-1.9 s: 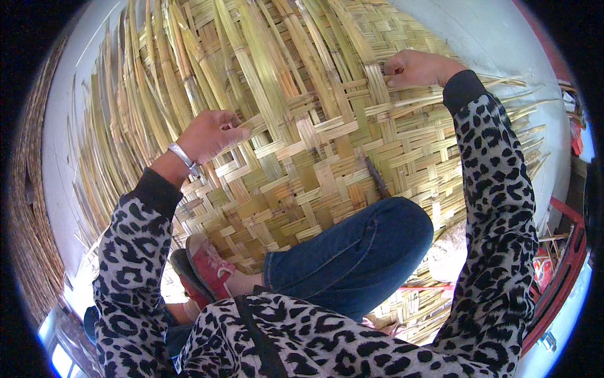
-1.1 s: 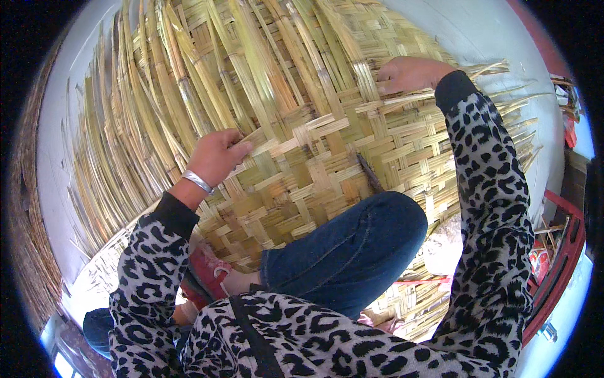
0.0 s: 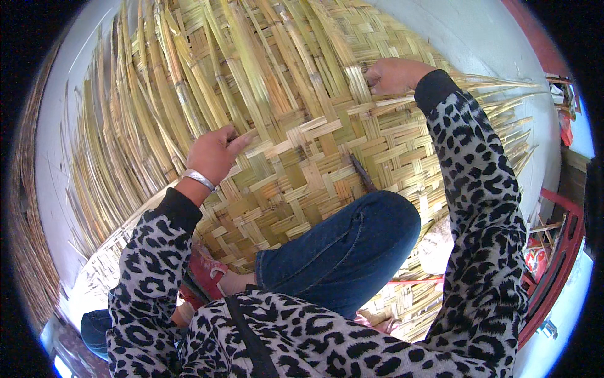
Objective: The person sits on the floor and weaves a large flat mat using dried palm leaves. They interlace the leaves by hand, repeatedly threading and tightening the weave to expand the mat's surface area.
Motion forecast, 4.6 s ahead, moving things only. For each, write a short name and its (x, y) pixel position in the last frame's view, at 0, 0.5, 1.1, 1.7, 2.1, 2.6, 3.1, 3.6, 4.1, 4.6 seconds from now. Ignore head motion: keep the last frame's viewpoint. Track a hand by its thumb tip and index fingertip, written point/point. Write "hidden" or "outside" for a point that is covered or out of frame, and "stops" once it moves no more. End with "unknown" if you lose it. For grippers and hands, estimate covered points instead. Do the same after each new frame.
long pale split palm leaf strip: (241, 144) (181, 187) (166, 186) (142, 120) (199, 47) (208, 58) (206, 56) (203, 64) stops
bunch of yellow-green palm leaf strips: hidden hidden (124, 176) (124, 176) (124, 176) (136, 155) (127, 137) (163, 117) (175, 87) (175, 93)
left hand: (247, 138)/(232, 144) (226, 156)/(218, 151) (125, 219)/(135, 208) (87, 26)/(105, 37) (160, 97)/(154, 97) (143, 114)/(161, 115) (174, 107)/(193, 108) (204, 100)/(196, 111) (194, 80)/(191, 93) (185, 97)/(191, 105)
right hand: (376, 91)/(379, 85) (379, 87)/(378, 78) (236, 150)/(231, 139) (237, 148)/(241, 145) (230, 132)/(238, 123) (230, 128)/(245, 119) (229, 134)/(243, 120) (230, 132)/(238, 124) (231, 132)/(239, 122) (229, 131)/(242, 119)

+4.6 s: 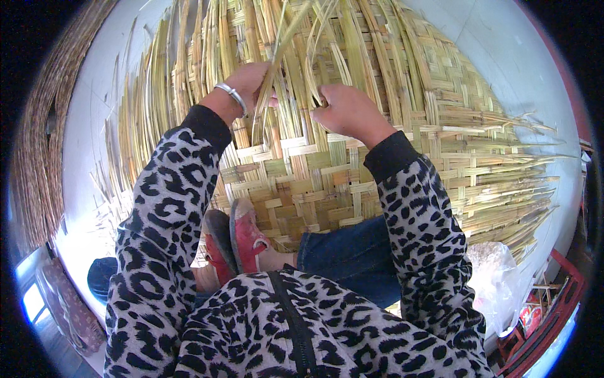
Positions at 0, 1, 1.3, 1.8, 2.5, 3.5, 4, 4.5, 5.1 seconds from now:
long pale split palm leaf strip: (314, 43) (264, 18) (197, 52) (193, 138) (199, 154) (182, 110) (192, 80) (204, 77) (207, 68)
bunch of yellow-green palm leaf strips: (278, 57) (266, 60) (249, 63) stops
bunch of tan palm leaf strips: hidden hidden hidden (188, 97) (188, 97) (188, 97) (188, 97) (180, 92) (188, 79)
left hand: (276, 67)/(278, 76) (276, 34)/(285, 42) (184, 53)/(192, 53) (179, 137)/(179, 137) (185, 154)/(189, 157) (178, 80)/(166, 73) (192, 110)/(189, 115) (194, 104)/(192, 111) (188, 86)/(201, 88)
right hand: (318, 110)/(329, 105) (318, 117)/(312, 105) (316, 119)/(318, 108) (323, 117)/(320, 107) (321, 128)/(321, 124) (229, 141)/(235, 135) (228, 136)/(239, 132) (228, 134)/(242, 130) (230, 135)/(246, 135)

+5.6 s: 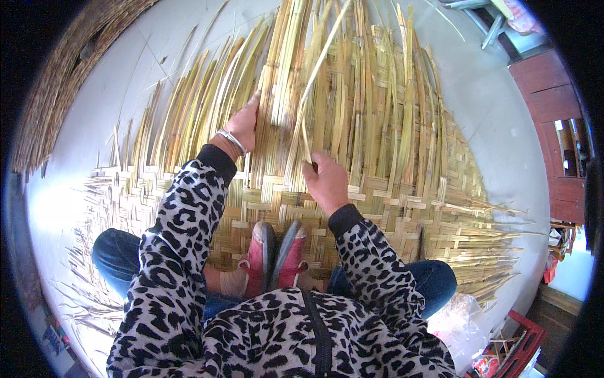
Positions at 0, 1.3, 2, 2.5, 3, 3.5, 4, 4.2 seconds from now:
long pale split palm leaf strip: (310, 85) (248, 71) (203, 143) (195, 161) (184, 165) (160, 168) (195, 125) (199, 138)
bunch of tan palm leaf strips: (281, 76) (299, 57) (266, 92) stops
left hand: (262, 94)/(282, 102) (269, 102)/(267, 93) (219, 146)/(222, 142) (222, 153)/(222, 153) (212, 161)/(216, 162) (130, 159)/(149, 156) (196, 91)/(192, 91) (174, 101)/(183, 103)
right hand: (306, 164)/(316, 167) (300, 164)/(310, 164) (299, 174)/(306, 164) (304, 169)/(307, 161) (304, 166)/(306, 164) (241, 168)/(245, 158) (241, 171)/(249, 164) (241, 170)/(250, 162)

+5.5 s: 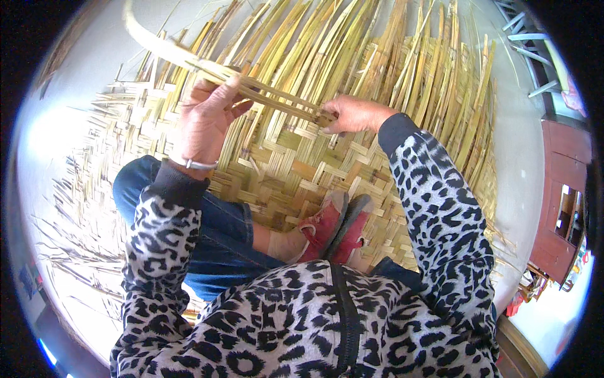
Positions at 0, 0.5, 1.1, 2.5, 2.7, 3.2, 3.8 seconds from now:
long pale split palm leaf strip: (231, 80) (225, 68) (336, 54) (350, 59) (352, 60) (361, 55) (373, 55)
bunch of pale green palm leaf strips: (326, 57) (326, 57) (326, 57) (326, 57) (326, 57) (321, 51) (348, 30)
left hand: (226, 79)/(233, 74) (224, 33)/(227, 40) (285, 83)/(267, 72) (277, 87)/(279, 68) (273, 80)/(277, 67) (306, 65)/(302, 66) (337, 48)/(344, 59)
right hand: (323, 130)/(330, 122) (329, 126)/(329, 122) (332, 115)/(341, 118) (334, 116)/(344, 122) (335, 116)/(345, 124) stops

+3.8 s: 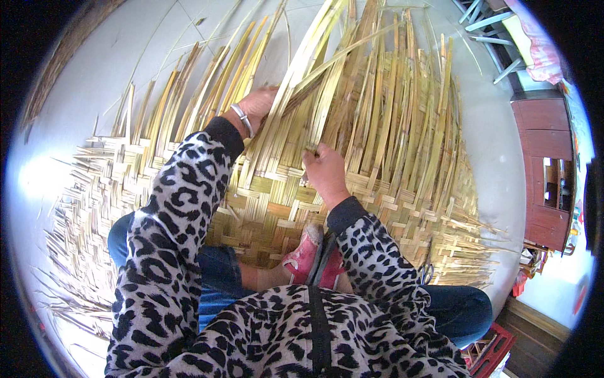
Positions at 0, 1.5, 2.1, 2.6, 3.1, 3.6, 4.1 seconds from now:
long pale split palm leaf strip: (330, 85) (149, 103) (156, 134) (170, 73) (241, 82) (242, 87) (256, 80)
bunch of pale green palm leaf strips: (302, 66) (270, 72) stops
bunch of golden palm leaf strips: hidden (235, 81) (235, 81) (235, 81) (232, 73) (239, 64) (238, 70)
left hand: (293, 87)/(303, 95) (143, 93)/(152, 90) (146, 126)/(152, 127) (159, 75)/(171, 86) (224, 113)/(215, 108) (235, 111)/(223, 105) (241, 111)/(225, 105)
right hand: (306, 153)/(314, 161) (299, 158)/(303, 153) (271, 141)/(273, 130) (224, 147)/(235, 145) (234, 133)/(242, 135) (237, 132)/(242, 132) (237, 129)/(240, 127)

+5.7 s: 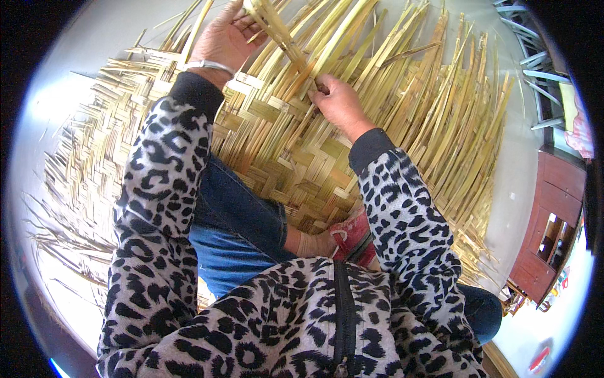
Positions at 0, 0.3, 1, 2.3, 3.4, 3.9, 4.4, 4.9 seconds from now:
long pale split palm leaf strip: (269, 21) (192, 38) (208, 46) stops
bunch of pale green palm leaf strips: (382, 55) (382, 55) (383, 55) (370, 54) (370, 59) (371, 59) (373, 64) (368, 60)
left hand: (237, 0)/(258, 7) (220, 40)/(223, 33) (296, 109)/(284, 103) (301, 127)/(296, 121) (312, 123)/(300, 124) (313, 127)/(300, 121) (306, 122)/(299, 116) (309, 124)/(299, 117)
right hand: (310, 93)/(314, 85) (313, 94)/(316, 88) (359, 78)/(366, 79) (334, 77)/(331, 83) (336, 86)/(330, 86) (338, 94)/(330, 90) (338, 93)/(338, 92) (333, 94)/(331, 89)

